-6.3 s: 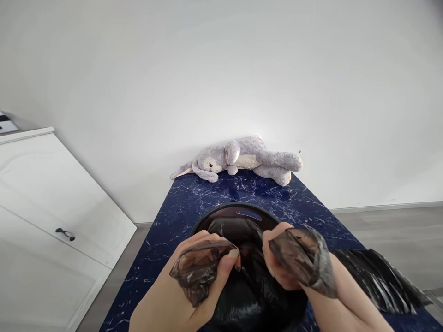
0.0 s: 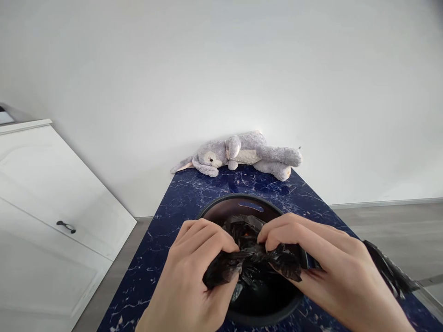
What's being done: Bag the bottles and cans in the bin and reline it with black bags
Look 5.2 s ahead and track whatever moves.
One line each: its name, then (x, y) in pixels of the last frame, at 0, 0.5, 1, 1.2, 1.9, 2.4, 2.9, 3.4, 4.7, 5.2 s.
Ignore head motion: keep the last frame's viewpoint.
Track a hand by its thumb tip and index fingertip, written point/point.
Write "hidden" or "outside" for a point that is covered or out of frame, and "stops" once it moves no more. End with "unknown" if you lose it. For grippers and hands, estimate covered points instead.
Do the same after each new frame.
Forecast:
filled black trash bag: (248, 263) (244, 263) (239, 266) (235, 261) (236, 253) (234, 256) (239, 259) (239, 266) (249, 254) hidden
left hand: (225, 254)/(233, 267) (227, 248)/(238, 226) (234, 234)/(231, 252) (225, 225)/(222, 238) (201, 197)/(196, 208) (213, 206)/(213, 222) (205, 203)/(195, 219) (212, 216)/(209, 231) (135, 251)/(181, 196) (175, 195)/(199, 190)
right hand: (280, 245)/(277, 259) (274, 250)/(270, 271) (268, 261)/(250, 255) (273, 267)/(251, 260) (280, 240)/(262, 234) (259, 236)/(258, 253) (276, 230)/(280, 243) (258, 248)/(261, 239) (259, 230)/(250, 231) unknown

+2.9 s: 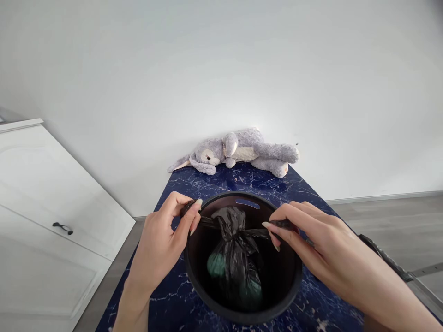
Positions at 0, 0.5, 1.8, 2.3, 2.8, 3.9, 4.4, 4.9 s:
filled black trash bag: (234, 258) (234, 265) (244, 253) hidden hidden (296, 193) (300, 194) hidden
left hand: (200, 202)/(190, 219) (205, 216)/(203, 231) (119, 256)/(173, 196) (167, 195)/(193, 189) (216, 207)/(209, 190) (222, 211)/(217, 197) stops
right hand: (271, 228)/(276, 241) (254, 246)/(257, 238) (254, 229)/(245, 230) unknown

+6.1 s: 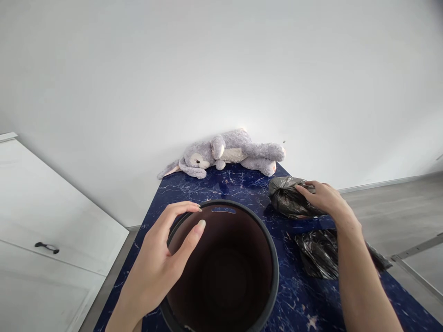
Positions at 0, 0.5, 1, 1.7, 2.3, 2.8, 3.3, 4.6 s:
empty black bin liner: (327, 254) (327, 254) (327, 254) (337, 256) (314, 270) (309, 301) outside hidden
left hand: (202, 223)/(199, 210) (201, 223)/(199, 210) (186, 223)/(189, 204) (112, 274)/(119, 266) unknown

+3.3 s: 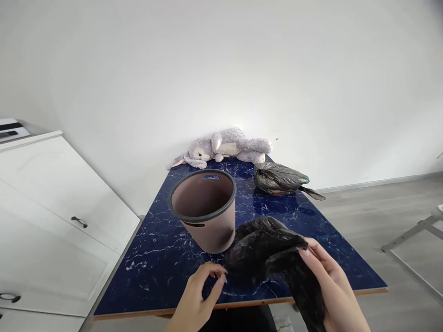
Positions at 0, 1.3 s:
empty black bin liner: (277, 254) (246, 285)
left hand: (224, 276)/(226, 276) (178, 223)/(181, 233)
right hand: (296, 247)/(291, 242) (312, 304)/(301, 304)

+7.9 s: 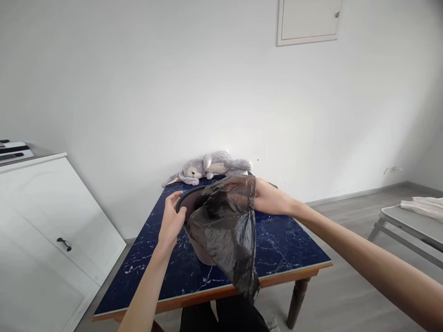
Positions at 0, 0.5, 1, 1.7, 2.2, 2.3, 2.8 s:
empty black bin liner: (225, 231) (223, 248) (194, 225) (196, 225) (194, 226) (197, 222) (195, 216)
mauve waste bin with dark rim: (204, 226) (213, 223) stops
left hand: (185, 207)/(182, 193) (216, 237)/(224, 233) (173, 205)/(167, 198) (173, 199)/(169, 199) (197, 191)/(190, 193) (193, 180)/(188, 185) (185, 163)/(183, 166)
right hand: (229, 197)/(220, 188) (212, 207)/(206, 205) (214, 224)/(210, 221) (225, 224)/(229, 225) (215, 215)/(214, 209) (222, 211)/(217, 207) (207, 212)/(208, 192)

